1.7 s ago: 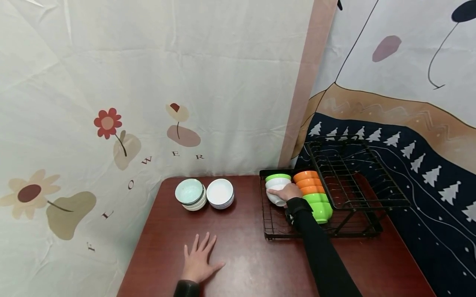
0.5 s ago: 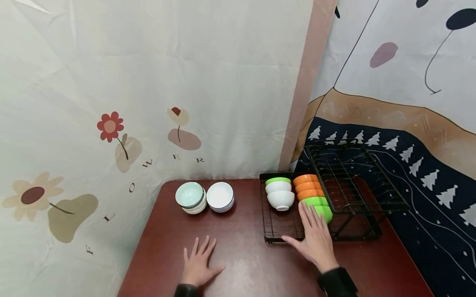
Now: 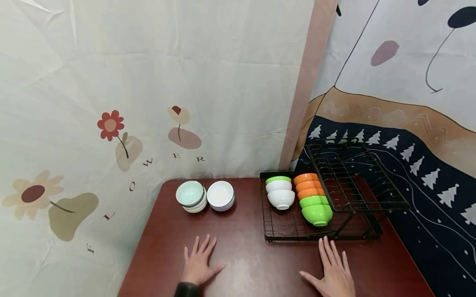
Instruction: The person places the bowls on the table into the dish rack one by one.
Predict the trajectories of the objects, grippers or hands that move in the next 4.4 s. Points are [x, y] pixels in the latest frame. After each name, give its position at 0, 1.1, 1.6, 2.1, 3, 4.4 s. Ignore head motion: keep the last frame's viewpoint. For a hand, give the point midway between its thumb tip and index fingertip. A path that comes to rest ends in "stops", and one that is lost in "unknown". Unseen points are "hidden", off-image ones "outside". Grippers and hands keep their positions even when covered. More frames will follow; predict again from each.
white bowl: [220, 194] [220, 194] [219, 198] [224, 211] [245, 221] [263, 231]
patterned bowl with blue interior: hidden hidden [227, 211] [232, 224] [224, 214] [224, 214]
left hand: [222, 254] [220, 214] [224, 212] [227, 227] [244, 238] [259, 251]
right hand: [312, 257] [311, 268] unknown

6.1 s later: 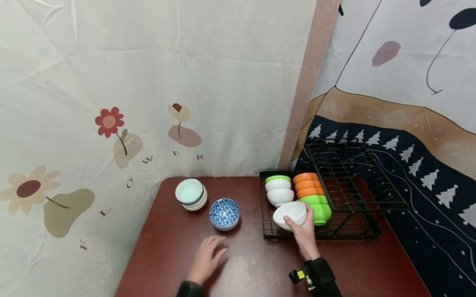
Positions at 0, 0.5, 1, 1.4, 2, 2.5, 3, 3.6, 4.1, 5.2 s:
white bowl: [290, 215] [289, 214] [277, 197] [274, 197] [272, 194] [278, 199] [278, 202] stops
left hand: [227, 246] [220, 255] stops
right hand: [295, 211] [295, 205] [288, 201] [280, 195] [277, 195] [288, 198] [287, 200] [287, 202] [288, 202] [306, 266]

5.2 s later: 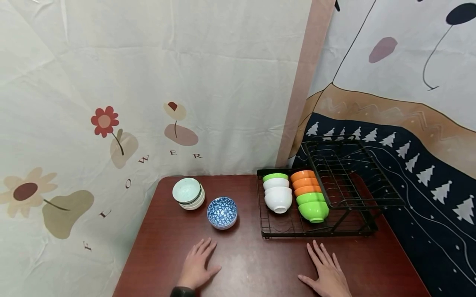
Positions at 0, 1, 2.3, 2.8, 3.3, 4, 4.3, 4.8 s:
patterned bowl with blue interior: [222, 211] [222, 211] [225, 210] [235, 214] [251, 223] stops
left hand: [219, 258] [208, 214] [212, 211] [221, 215] [237, 221] stops
right hand: [304, 263] [304, 264] [304, 263] [292, 229] [264, 207] [259, 215] [253, 217] [251, 225]

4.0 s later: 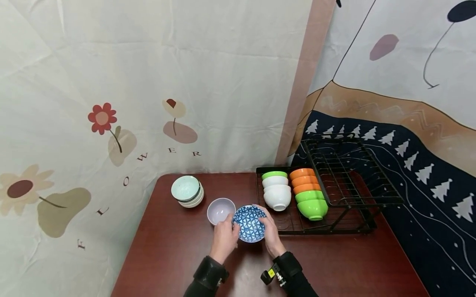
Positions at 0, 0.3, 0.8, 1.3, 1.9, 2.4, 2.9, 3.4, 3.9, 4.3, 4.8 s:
patterned bowl with blue interior: [250, 224] [249, 224] [249, 223] [262, 218] [291, 215] [285, 218] [277, 213] [276, 209] [276, 208] [277, 208] [280, 210]
left hand: [236, 220] [236, 221] [237, 218] [211, 224] [202, 241] stops
right hand: [258, 213] [252, 215] [251, 223] [265, 218] [296, 209] [287, 207] [286, 202] [283, 200] [286, 201] [287, 201] [291, 202]

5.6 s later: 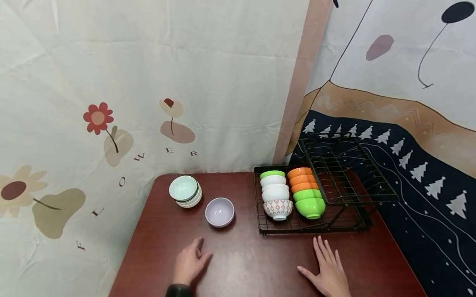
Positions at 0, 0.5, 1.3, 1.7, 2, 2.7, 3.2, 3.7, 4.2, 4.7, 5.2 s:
lavender bowl: [219, 212] [219, 212] [219, 212] [219, 212] [219, 212] [219, 211] [220, 211] [230, 216] [234, 217] [236, 217] [243, 220]
left hand: [207, 248] [206, 244] [183, 196] [197, 202] [209, 210] [206, 209] [207, 213] [216, 217] [219, 219] [222, 218] [228, 221]

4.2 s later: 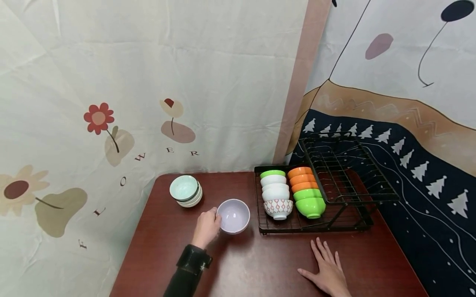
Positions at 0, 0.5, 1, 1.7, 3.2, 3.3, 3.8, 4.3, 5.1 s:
lavender bowl: [234, 216] [236, 216] [243, 220] [253, 227] [280, 215] stops
left hand: [219, 218] [222, 217] [228, 220] [240, 228] [224, 221] [225, 221] [225, 223] [225, 224] [226, 227]

